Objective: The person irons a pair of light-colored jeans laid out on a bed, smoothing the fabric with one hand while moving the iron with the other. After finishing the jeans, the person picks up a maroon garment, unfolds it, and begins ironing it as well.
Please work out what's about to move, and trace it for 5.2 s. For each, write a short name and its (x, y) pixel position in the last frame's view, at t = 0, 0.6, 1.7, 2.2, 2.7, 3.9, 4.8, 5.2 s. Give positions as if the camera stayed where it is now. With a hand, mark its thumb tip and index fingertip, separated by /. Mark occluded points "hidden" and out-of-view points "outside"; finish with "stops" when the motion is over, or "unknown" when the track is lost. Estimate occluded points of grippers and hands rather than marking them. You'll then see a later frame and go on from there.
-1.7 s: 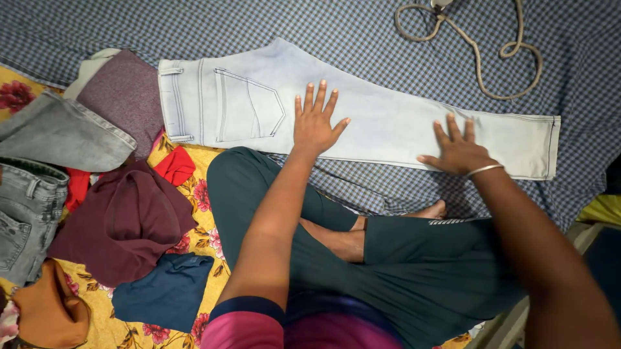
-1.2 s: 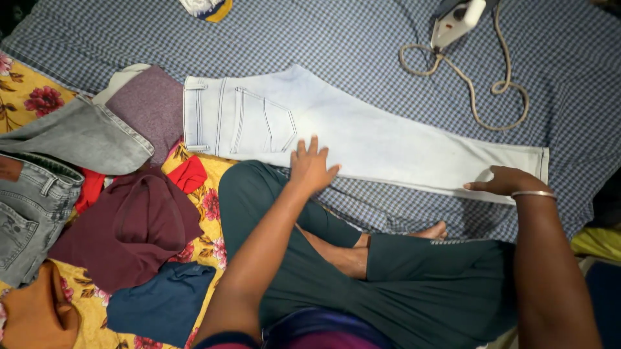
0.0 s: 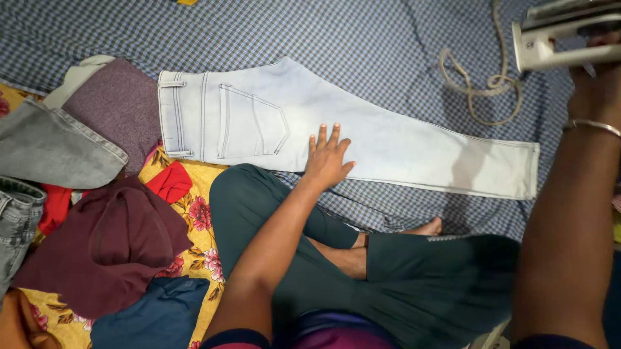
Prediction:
white and chrome corded iron: (568, 37) outside (501, 172) (541, 168) (540, 177) (481, 198) (386, 169) (356, 154)
left hand: (352, 164)/(347, 142) (352, 161)/(348, 138) (350, 158)/(345, 136) (349, 159)/(344, 136) (347, 160)/(342, 137) (352, 191)/(346, 159) (347, 170)/(334, 164) (344, 168)/(333, 164)
right hand: outside/(610, 45) outside (446, 145)/(463, 146) (506, 143)/(523, 153) (501, 162)/(517, 159) (415, 165)/(428, 157) (366, 143)/(386, 137) (352, 122)/(376, 120)

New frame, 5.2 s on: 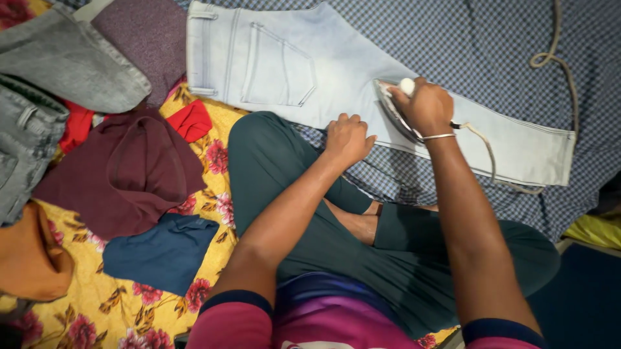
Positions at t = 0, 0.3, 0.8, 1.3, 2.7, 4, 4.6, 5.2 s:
white and chrome corded iron: (402, 109) (423, 123) (487, 159) (536, 169) (530, 161) (513, 154) (492, 138) (489, 141)
right hand: (391, 91)/(416, 93) (417, 101)/(442, 107) (483, 138)/(510, 145) (554, 144)/(569, 167) (536, 147)/(537, 154) (515, 157)/(522, 147) (488, 136)/(505, 129) (486, 143)/(496, 133)

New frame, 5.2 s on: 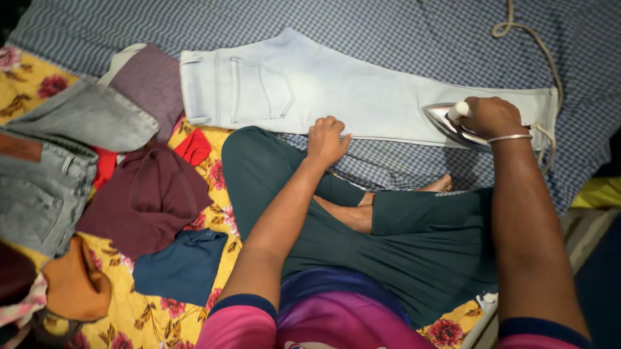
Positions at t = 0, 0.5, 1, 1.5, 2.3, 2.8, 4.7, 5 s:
white and chrome corded iron: (460, 123) (401, 121) (345, 112) (295, 93) (324, 84) (349, 109) outside outside
left hand: (349, 136)/(342, 129) (269, 106)/(254, 89) (257, 106)/(237, 80) (264, 110)/(255, 75) (269, 110)/(256, 73) (272, 111)/(258, 74) (342, 132)/(337, 122) (342, 129)/(336, 120)
right hand: (456, 125)/(465, 115) (396, 123)/(408, 113) (333, 110)/(349, 99) (283, 93)/(299, 81) (314, 71)/(332, 64) (337, 109)/(352, 99) outside outside

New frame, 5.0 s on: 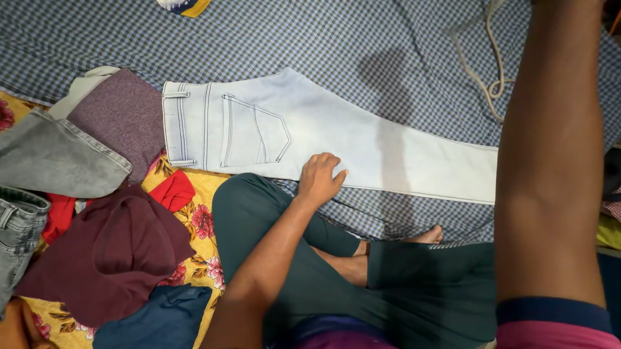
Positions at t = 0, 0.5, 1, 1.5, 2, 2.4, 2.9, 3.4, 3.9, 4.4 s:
white and chrome corded iron: (468, 45) (429, 23) (403, 26) (403, 21) (411, 29) (373, 97) (300, 111) (293, 104) (348, 120) (410, 147)
left hand: (345, 173)/(338, 162) (347, 169)/(341, 159) (345, 168)/(339, 158) (345, 167)/(339, 159) (346, 168)/(339, 162) (342, 167)/(333, 167) (341, 172)/(335, 173) (342, 174)/(337, 172) (347, 177)/(338, 176) (350, 178)/(341, 178)
right hand: outside outside (418, 16)/(417, 15) (414, 19)/(426, 21) (423, 32)/(431, 25) (373, 95)/(382, 78) (292, 101)/(303, 89) (283, 91)/(298, 81) (344, 106)/(360, 101) (409, 133)/(426, 130)

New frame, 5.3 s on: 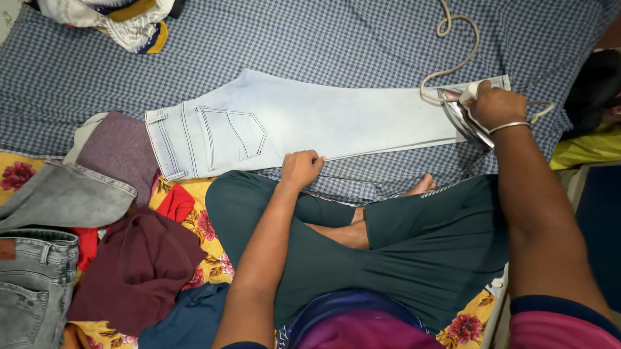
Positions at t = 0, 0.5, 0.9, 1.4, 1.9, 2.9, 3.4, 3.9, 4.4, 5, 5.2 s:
white and chrome corded iron: (469, 114) (456, 129) (434, 136) (411, 92) outside outside (302, 4) (305, 3) outside stops
right hand: (465, 102)/(486, 93) (456, 134)/(459, 123) (437, 146)/(437, 134) (411, 89)/(414, 82) outside outside (297, 5)/outside outside outside outside outside

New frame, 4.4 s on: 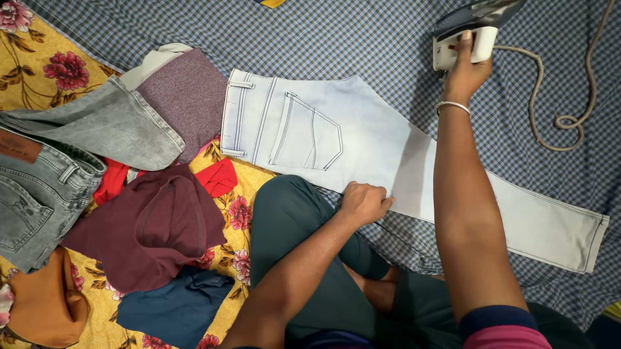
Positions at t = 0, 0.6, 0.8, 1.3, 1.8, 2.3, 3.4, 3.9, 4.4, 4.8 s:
white and chrome corded iron: (469, 37) (466, 31) (466, 34) (468, 33) (467, 34) (465, 33) (451, 30) (451, 44) stops
right hand: (468, 34)/(466, 36) (460, 36)/(468, 45) (460, 36)/(472, 46) (461, 44)/(473, 46) (460, 44)/(472, 45) (461, 38)/(464, 44) (442, 38)/(464, 45) (451, 126)/(483, 113) (482, 213)/(510, 190) (567, 252)/(590, 256)

